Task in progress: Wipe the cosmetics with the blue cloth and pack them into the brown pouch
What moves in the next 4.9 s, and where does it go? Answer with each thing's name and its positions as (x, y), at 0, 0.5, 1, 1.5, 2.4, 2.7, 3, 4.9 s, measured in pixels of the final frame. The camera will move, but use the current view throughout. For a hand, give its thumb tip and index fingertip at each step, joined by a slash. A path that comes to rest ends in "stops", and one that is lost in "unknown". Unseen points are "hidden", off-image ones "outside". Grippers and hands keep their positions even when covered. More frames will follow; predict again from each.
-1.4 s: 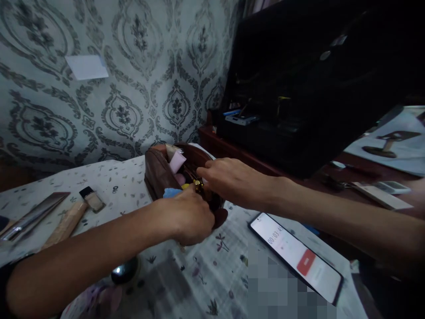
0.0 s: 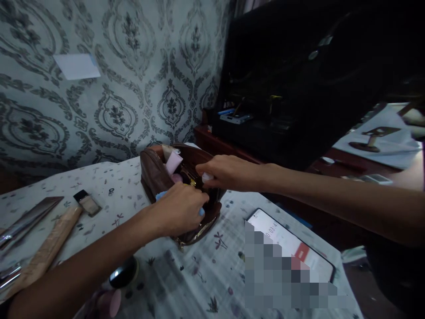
blue cloth: (161, 196) (199, 194) (189, 193) (165, 183) (193, 185) (131, 231) (112, 249) hidden
brown leather pouch: (178, 188) (183, 195) (182, 195) (182, 196) (181, 197) (181, 193) stops
left hand: (199, 207)/(201, 211) (199, 185)/(202, 183) (194, 180)/(197, 177) (194, 180)/(197, 177) (189, 174)/(197, 169) (186, 227)/(196, 220) (164, 253)/(180, 241) unknown
right hand: (205, 182)/(203, 180) (212, 181)/(196, 168) (208, 180)/(208, 182) (210, 181)/(214, 187) (209, 186)/(206, 184) (221, 201)/(212, 200) (202, 196)/(197, 201) (211, 196)/(215, 204)

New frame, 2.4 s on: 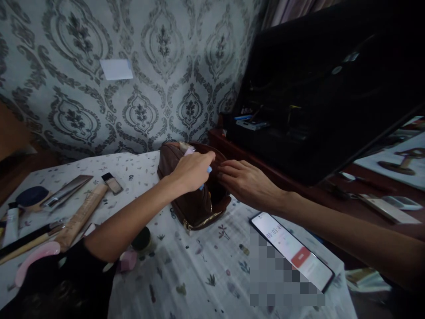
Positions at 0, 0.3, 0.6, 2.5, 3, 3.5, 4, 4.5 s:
blue cloth: (206, 177) (155, 202) (141, 213) hidden hidden (143, 256) (172, 218) (185, 183)
shiny gold cosmetic tube: (205, 173) (205, 173) (205, 173) (205, 173) (207, 168) (210, 162) (195, 168) (200, 163)
left hand: (204, 167)/(211, 164) (199, 205)/(207, 204) (180, 222)/(192, 219) unknown
right hand: (221, 180)/(218, 179) (230, 193)/(222, 191) (213, 188)/(208, 192) (222, 187)/(224, 195) (209, 177)/(206, 179) (214, 156)/(215, 157) (211, 160)/(211, 163) (204, 168)/(189, 153)

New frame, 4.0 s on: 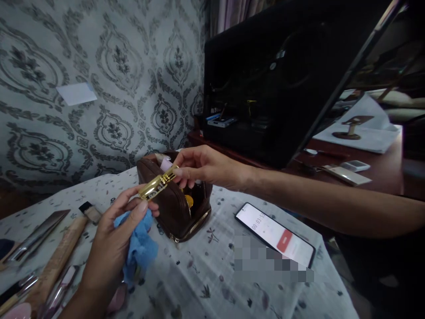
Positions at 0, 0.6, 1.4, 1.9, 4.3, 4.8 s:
blue cloth: (139, 244) (150, 202) (144, 264) (137, 281) hidden outside
shiny gold cosmetic tube: (159, 183) (165, 177) (185, 177) (182, 181) stops
left hand: (149, 198)/(145, 188) (164, 182)/(157, 173) (158, 248)/(161, 241) (151, 266)/(154, 257) unknown
right hand: (171, 173)/(173, 175) (168, 182)/(151, 170) (187, 178)/(185, 175) (188, 175)/(189, 179) (154, 312)/(177, 312) (137, 297)/(166, 294)

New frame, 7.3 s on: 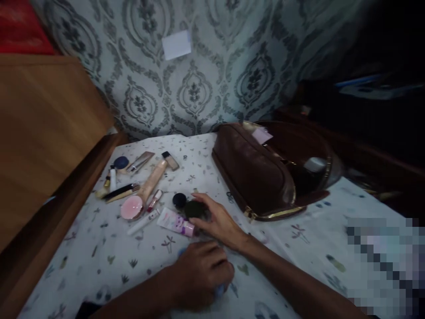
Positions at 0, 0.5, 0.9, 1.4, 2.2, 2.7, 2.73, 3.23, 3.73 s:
blue cloth: (218, 290) (219, 285) (216, 284) (183, 238) (165, 245) (157, 239) (157, 238) (162, 240) (178, 241)
pink and white squeeze tube: (177, 223) (177, 223) (177, 223) (179, 227) (183, 235) (181, 232) (181, 232) (185, 231) (189, 228)
left hand: (225, 272)/(225, 277) (225, 273)/(224, 270) (222, 271)/(224, 272) (192, 233)/(190, 222) (171, 216)/(175, 223) (159, 206)/(164, 214) (157, 205)/(164, 213) (162, 212)/(169, 222) (188, 239)/(186, 223)
right hand: (191, 219)/(190, 194) (190, 216)/(190, 192) (193, 213)/(192, 199) (191, 234)/(186, 225) (190, 245)/(182, 228) (190, 241)/(188, 228) (190, 241)/(188, 227) (188, 237)/(189, 228) (188, 233)/(190, 229)

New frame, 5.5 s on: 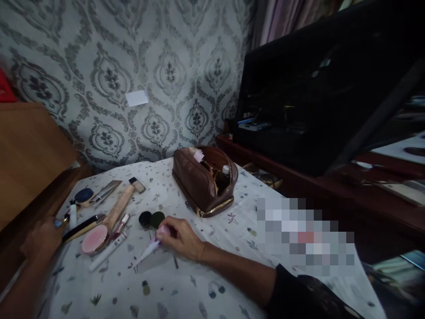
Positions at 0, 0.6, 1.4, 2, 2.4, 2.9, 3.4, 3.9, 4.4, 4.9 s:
blue cloth: (58, 222) (114, 223) (186, 217) (182, 219) (183, 220) (183, 220) (182, 221) (179, 226) (210, 200) (202, 191)
pink and white squeeze tube: (150, 248) (159, 237) (233, 164) (224, 175) (224, 180) (222, 178) (224, 181) (222, 183) (223, 181) (226, 177)
left hand: (69, 213)/(60, 224) (123, 211)/(124, 208) (209, 216)/(220, 196) (211, 213)/(225, 196) (214, 216)/(226, 196) (213, 214)/(225, 196) (207, 214)/(224, 197) (200, 221)/(221, 200) (199, 192)/(213, 181) (194, 186)/(212, 174)
right hand: (156, 236)/(160, 235) (169, 213)/(171, 223) (246, 141)/(242, 155) (215, 169)/(226, 172) (219, 179)/(220, 172) (220, 181)/(224, 183) (228, 184)/(223, 177) (227, 185)/(224, 178) (222, 185)/(223, 184) (225, 178)/(227, 180)

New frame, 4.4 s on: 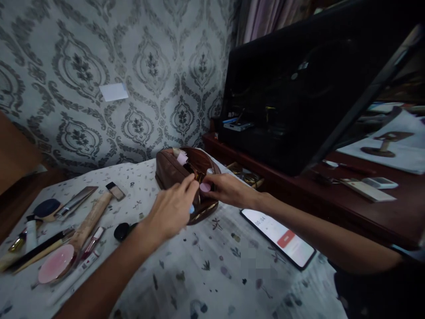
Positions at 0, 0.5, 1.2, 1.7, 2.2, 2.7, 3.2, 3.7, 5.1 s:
blue cloth: (191, 209) (184, 199) (183, 203) (179, 206) (178, 207) (179, 208) (178, 208) (155, 222) hidden
pink and white squeeze tube: (205, 188) (207, 184) (207, 185) (210, 183) (205, 170) (201, 172) stops
left hand: (180, 201)/(195, 187) (175, 194)/(195, 180) (171, 199)/(194, 178) (167, 203)/(192, 178) (166, 205)/(192, 179) (166, 206)/(192, 179) (166, 206)/(192, 179) (151, 213)/(167, 195) (28, 260)/(31, 248)
right hand: (205, 191)/(206, 189) (208, 183)/(211, 186) (208, 187)/(207, 188) (211, 183)/(209, 184) (206, 167)/(205, 173) (203, 169)/(202, 177) (199, 174)/(196, 174) (181, 194)/(191, 202) (120, 255)/(115, 251)

